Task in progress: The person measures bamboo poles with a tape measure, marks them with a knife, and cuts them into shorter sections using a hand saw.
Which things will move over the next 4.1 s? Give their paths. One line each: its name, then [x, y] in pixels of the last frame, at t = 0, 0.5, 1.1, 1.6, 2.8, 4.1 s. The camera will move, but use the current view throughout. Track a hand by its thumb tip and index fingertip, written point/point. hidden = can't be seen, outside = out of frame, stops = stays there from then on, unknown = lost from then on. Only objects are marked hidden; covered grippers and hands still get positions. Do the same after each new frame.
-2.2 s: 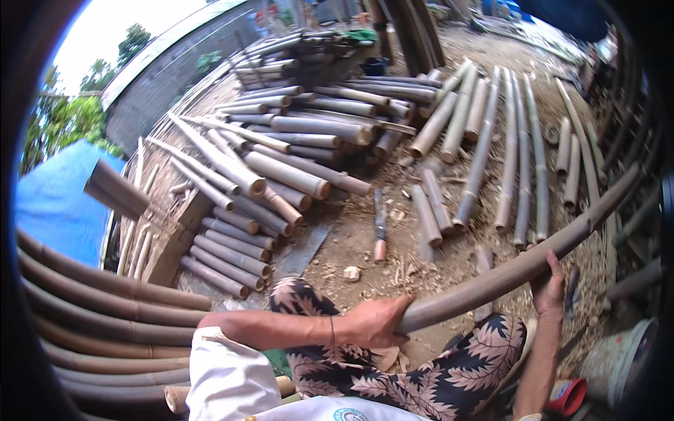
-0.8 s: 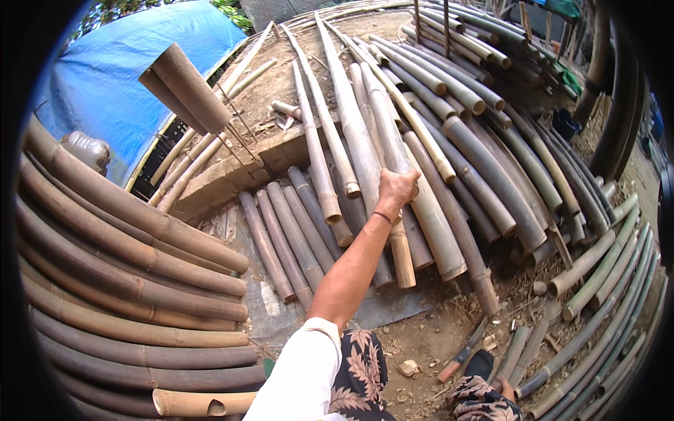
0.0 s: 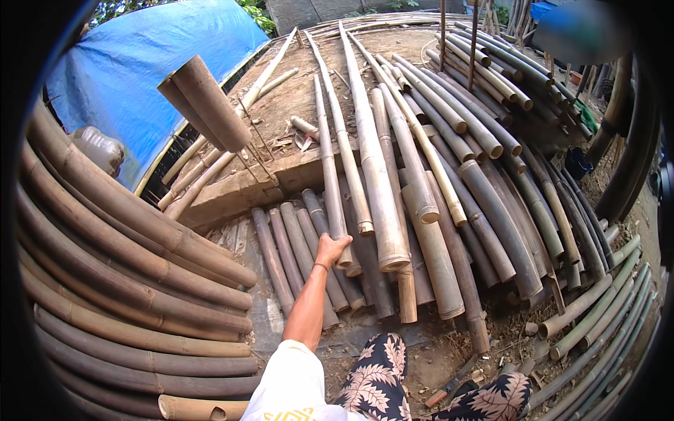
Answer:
long tapered brown bamboo pole: [329, 168] [337, 246] [402, 249] [479, 289] [442, 404] outside
left hand: [350, 238]/[333, 236] [383, 365]/[416, 366] [377, 249]/[357, 221] [447, 262]/[469, 247] [418, 391]/[432, 381] [398, 410]/[416, 399]
right hand: [503, 412]/[516, 400] [388, 320]/[408, 290] outside/[536, 384] unknown

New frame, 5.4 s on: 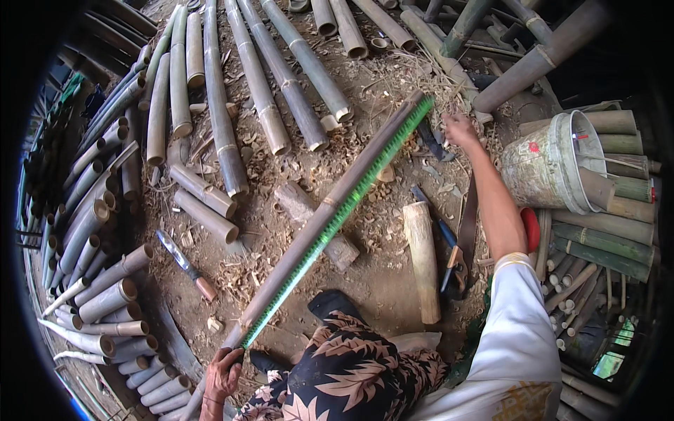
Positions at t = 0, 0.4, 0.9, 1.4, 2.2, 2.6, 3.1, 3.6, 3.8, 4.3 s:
long tapered brown bamboo pole: [297, 250] [305, 250] [311, 242] [294, 264] [260, 312] [255, 322] [247, 332] [253, 324] stops
tape measure with green blade: [335, 226] [328, 196] [335, 196] [315, 219] [278, 270] [265, 291] [258, 298] [263, 292] stops
curved knife with dark handle: [432, 142] [414, 126] [452, 141] [460, 209] [326, 225] [321, 228] [276, 337] [294, 322] [283, 329] [285, 327]
left hand: [240, 366]/[240, 352] [242, 328]/[244, 317] [251, 321]/[252, 311] [256, 313]/[246, 300] [231, 360]/[227, 348] [224, 374]/[223, 361] [222, 374]/[222, 361] stops
right hand: [438, 116]/[447, 122] [412, 138]/[423, 118] [464, 139]/[479, 132] [446, 225]/[443, 213] [321, 231]/[319, 213] [316, 239]/[317, 218] [278, 348]/[266, 340] [292, 334]/[286, 329] [283, 340]/[279, 333] [284, 338]/[280, 332]

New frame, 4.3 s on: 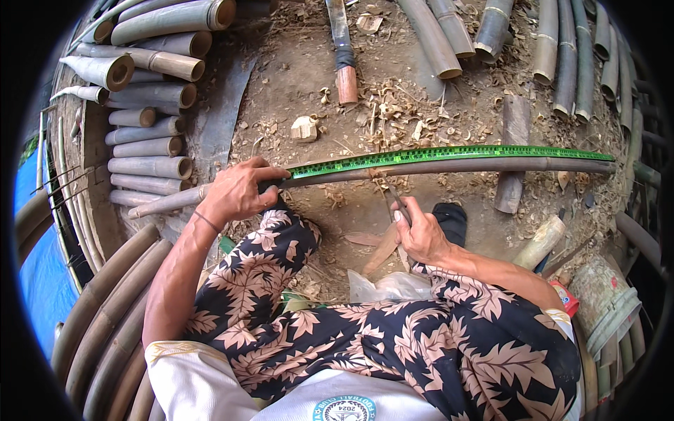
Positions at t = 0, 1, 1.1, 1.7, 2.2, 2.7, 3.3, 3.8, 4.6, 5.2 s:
long tapered brown bamboo pole: [379, 172] [373, 172] [373, 172] [371, 170] [372, 175] [428, 167] [439, 172] [439, 162] [372, 181] [420, 172]
tape measure with green blade: [432, 155] [425, 152] [425, 152] [424, 150] [419, 146] [463, 115] [468, 153] [469, 165] [420, 155] [448, 149]
curved knife with dark handle: [399, 203] [389, 200] [389, 199] [390, 197] [404, 208] [401, 194] [422, 184] [419, 183] [392, 209] [375, 215]
left hand: [269, 192]/[282, 176] [271, 193]/[281, 172] [271, 193]/[281, 172] [275, 190]/[282, 169] [277, 190]/[279, 170] [266, 197]/[270, 171] [266, 218]/[270, 193] [270, 221]/[274, 195] [276, 213]/[282, 193] [271, 208]/[277, 188]
right hand: [397, 217]/[396, 205] [390, 212]/[388, 201] [390, 211]/[389, 200] [391, 210]/[389, 200] [405, 220]/[402, 218] [403, 207]/[395, 197] [417, 196]/[410, 191] [415, 198]/[408, 190] [391, 219]/[390, 210] [379, 230]/[382, 216]

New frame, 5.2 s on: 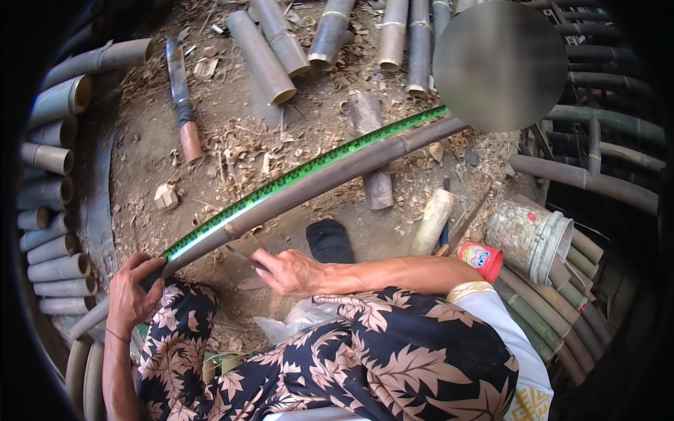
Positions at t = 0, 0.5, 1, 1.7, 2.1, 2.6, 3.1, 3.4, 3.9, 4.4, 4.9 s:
long tapered brown bamboo pole: [274, 207] [281, 208] [270, 214] [234, 232] [235, 232] [235, 234] [232, 225] [232, 225] [236, 222] [246, 217] [348, 147]
tape measure with green blade: [300, 172] [313, 180] [295, 189] [278, 194] [278, 195] [280, 196] [244, 108] [154, 192] [134, 243] stops
curved knife with dark handle: [251, 260] [250, 263] [256, 256] [265, 246] [264, 246] [269, 249] [421, 211] [408, 206] [393, 209] [385, 231] [385, 231]
brown wooden support block: [371, 147] [371, 147] [371, 147] [371, 147] [371, 147] [371, 147] [371, 147] [371, 147] [371, 147] [375, 141] [315, 141]
left hand: [158, 287]/[157, 265] [158, 288]/[157, 264] [160, 285]/[159, 265] [162, 281]/[163, 262] [161, 282]/[163, 262] [164, 281]/[165, 262] [146, 222]/[134, 200] [147, 201]/[132, 189] [225, 232]/[204, 219] [225, 229]/[207, 227] [283, 169]/[253, 167]
right hand: [259, 273]/[258, 259] [262, 275]/[259, 261] [267, 268]/[264, 255] [266, 259]/[264, 249] [266, 258]/[262, 250] [273, 259]/[271, 256] [425, 191]/[421, 186] [395, 213]/[414, 204] [387, 210]/[407, 190] [361, 190]/[389, 174] [317, 201]/[346, 170]

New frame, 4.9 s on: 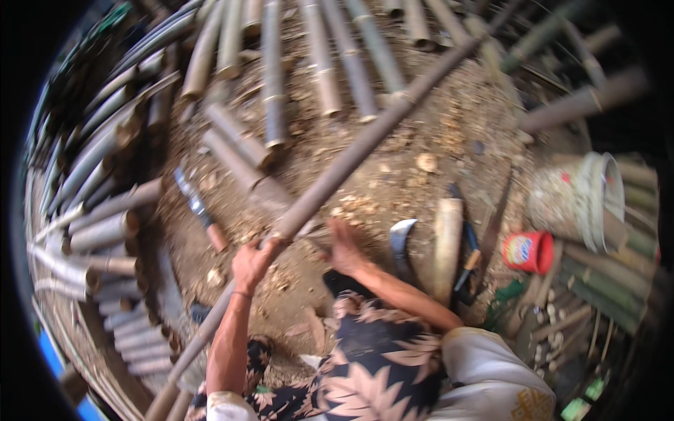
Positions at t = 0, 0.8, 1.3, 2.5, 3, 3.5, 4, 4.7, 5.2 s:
long tapered brown bamboo pole: [305, 207] [297, 191] [306, 193] [307, 197] [308, 202] stops
hand saw with wood and black handle: [488, 240] [501, 232] [378, 198] [352, 217] [365, 250] [350, 235] [344, 214] [373, 263] [373, 262]
brown wooden support block: [290, 210] [295, 223] stops
left hand: [271, 242]/[259, 246] [298, 195]/[286, 204] [308, 218]/[292, 198] [278, 198]/[268, 196] [311, 208]/[295, 211] [315, 220]/[296, 206] [321, 224]/[303, 208] [313, 220]/[295, 203] [312, 226]/[297, 208]
right hand: [320, 253]/[331, 220] [490, 282]/[512, 268] [437, 279]/[440, 245] [411, 283]/[411, 248] [425, 307]/[420, 277] [418, 303]/[412, 274] [399, 283]/[400, 258] [426, 317]/[421, 291] [426, 319]/[421, 292]

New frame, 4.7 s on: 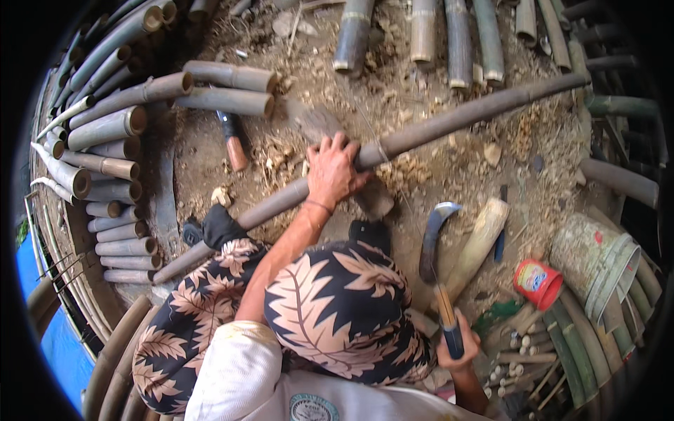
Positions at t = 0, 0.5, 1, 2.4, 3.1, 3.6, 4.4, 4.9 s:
hand saw with wood and black handle: [423, 247] [423, 246] [419, 229] [413, 229] [421, 248] [421, 258] [418, 236] [421, 244]
right hand: [448, 323]/[457, 297] [446, 324]/[456, 298] [442, 304]/[451, 276] [443, 301]/[453, 273] [451, 332]/[458, 309] [452, 341]/[460, 315] [443, 308]/[451, 284] [447, 329]/[455, 301]

